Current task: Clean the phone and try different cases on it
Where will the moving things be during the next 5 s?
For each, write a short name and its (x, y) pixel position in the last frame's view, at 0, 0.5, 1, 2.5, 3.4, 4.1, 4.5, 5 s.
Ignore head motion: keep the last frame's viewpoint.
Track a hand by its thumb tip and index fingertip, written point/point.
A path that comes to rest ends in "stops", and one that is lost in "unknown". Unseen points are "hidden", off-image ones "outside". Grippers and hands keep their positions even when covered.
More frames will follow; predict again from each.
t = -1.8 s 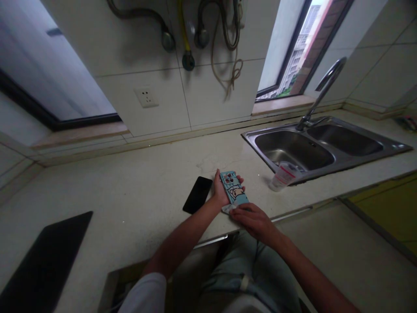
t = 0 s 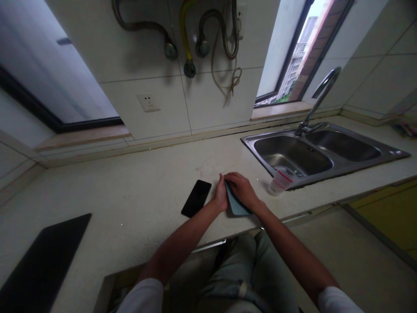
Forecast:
white smartphone with black screen: (196, 198) (196, 198) (196, 198) (196, 198) (205, 193) (204, 200) (205, 200) (207, 196)
small white cleaning wipe: (240, 191) (230, 202) (239, 190) (245, 201) (240, 191) (211, 176) (208, 177) (212, 194)
left hand: (223, 174)/(235, 177) (223, 174)/(238, 176) (225, 174)/(240, 180) (228, 181)/(224, 168) (209, 176)/(210, 182) (208, 179)/(216, 176) (205, 174)/(219, 173) (206, 176)/(219, 171)
right hand: (231, 181)/(223, 180) (233, 214)/(225, 213) (242, 203)/(235, 203) (249, 207)/(243, 205) (244, 190)/(247, 184) (212, 189)/(205, 179) (210, 194)/(202, 183) (211, 206)/(210, 188)

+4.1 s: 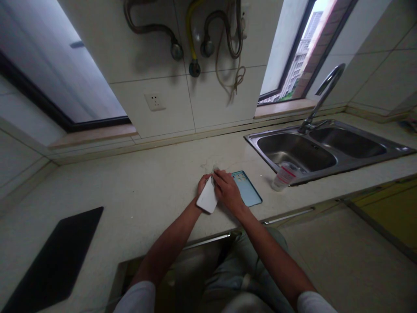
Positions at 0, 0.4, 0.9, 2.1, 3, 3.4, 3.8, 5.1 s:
white smartphone with black screen: (209, 195) (210, 194) (212, 190) (211, 188) (217, 184) (214, 184) (218, 188) (221, 191)
small white cleaning wipe: (216, 171) (213, 172) (217, 189) (217, 198) (219, 204) (232, 190) (217, 177) (220, 170)
left hand: (213, 174)/(221, 171) (210, 170)/(224, 169) (211, 171)/(223, 166) (204, 171)/(212, 168) (206, 169)/(214, 166) (197, 168)/(213, 167) (206, 169)/(223, 170) (211, 170)/(225, 172)
right hand: (217, 184)/(210, 174) (215, 189)/(207, 178) (217, 199)/(215, 183) (220, 210)/(212, 201) (223, 194)/(225, 191) (228, 188)/(230, 183) (220, 182)/(215, 174) (224, 171)/(218, 163)

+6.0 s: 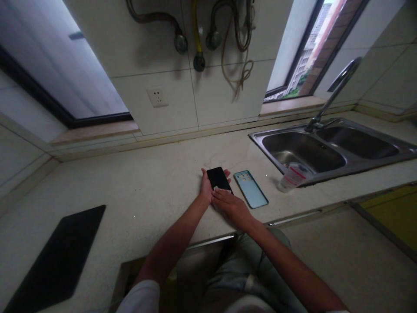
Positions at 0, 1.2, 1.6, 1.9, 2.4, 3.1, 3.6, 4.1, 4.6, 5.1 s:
small white cleaning wipe: (217, 190) (229, 181) (234, 199) (234, 193) (233, 184) (213, 202) (233, 202) (231, 178) (221, 161) (218, 169)
left hand: (203, 169)/(222, 169) (204, 168)/(221, 169) (204, 168)/(221, 165) (210, 168)/(225, 169) (210, 169)/(227, 171) (204, 169)/(218, 167) (205, 170)/(220, 168) (209, 169)/(223, 170) (212, 169)/(225, 173) (205, 170)/(225, 170)
right hand: (220, 204)/(208, 199) (230, 181)/(226, 177) (233, 196)/(231, 193) (231, 180)/(223, 183) (235, 177)/(232, 173) (220, 203)/(208, 191) (237, 204)/(227, 191) (229, 178)/(225, 171) (218, 159)/(217, 161) (220, 171)/(214, 169)

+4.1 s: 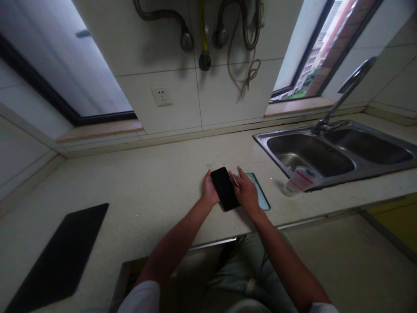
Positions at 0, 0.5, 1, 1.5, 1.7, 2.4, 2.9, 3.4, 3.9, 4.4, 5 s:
light blue cartoon phone case: (258, 191) (258, 191) (258, 191) (258, 191) (258, 191) (258, 191) (258, 191) (258, 191) (258, 191) (258, 191) (252, 202)
white smartphone with black screen: (225, 189) (227, 193) (227, 193) (226, 190) (223, 190) (221, 185) (221, 185) (225, 189) (239, 187) (266, 197) (259, 203)
small white cleaning wipe: (235, 180) (225, 162) (221, 170) (234, 177) (228, 183) (228, 207) (260, 206) (254, 222) (262, 211) (295, 229) (290, 233)
left hand: (212, 171)/(227, 172) (216, 171)/(229, 174) (208, 171)/(229, 171) (209, 169)/(226, 173) (207, 170)/(221, 174) (203, 170)/(218, 170) (202, 169)/(219, 169) (208, 168)/(226, 170) (230, 174)/(237, 178) (241, 186)/(238, 179) (235, 185)/(231, 178)
right hand: (233, 181)/(229, 173) (222, 161)/(221, 162) (224, 172)/(217, 171) (233, 178)/(226, 171) (234, 191)/(224, 180) (234, 222)/(223, 211) (263, 194)/(256, 189) (234, 200)/(242, 209) (254, 190)/(253, 199) (282, 203)/(284, 211) (275, 207)/(277, 215)

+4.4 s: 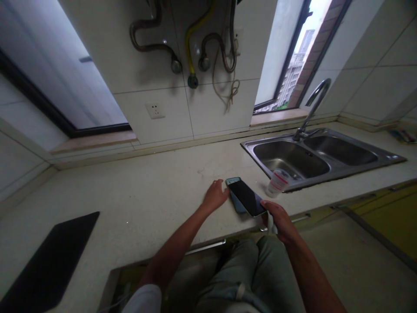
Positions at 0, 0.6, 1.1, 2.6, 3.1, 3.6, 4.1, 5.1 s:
light blue cartoon phone case: (237, 198) (226, 198) (217, 195) (214, 189) (217, 190) (216, 190) (215, 190) (216, 185)
white smartphone with black screen: (247, 197) (242, 203) (229, 198) (224, 197) (227, 200) (226, 194) (226, 194) (220, 188)
small white cleaning wipe: (270, 223) (267, 228) (252, 221) (250, 189) stops
left hand: (228, 189)/(225, 183) (221, 189)/(218, 182) (216, 180)/(218, 179) (216, 181)/(210, 171) (207, 174)/(209, 173) (214, 178)/(211, 173) stops
right hand: (260, 201)/(263, 209) (255, 205)/(258, 213) (239, 201)/(240, 209) (235, 203)/(232, 200) (238, 202)/(237, 209) (234, 196)/(234, 203) (234, 195)/(234, 203) (228, 191)/(229, 197)

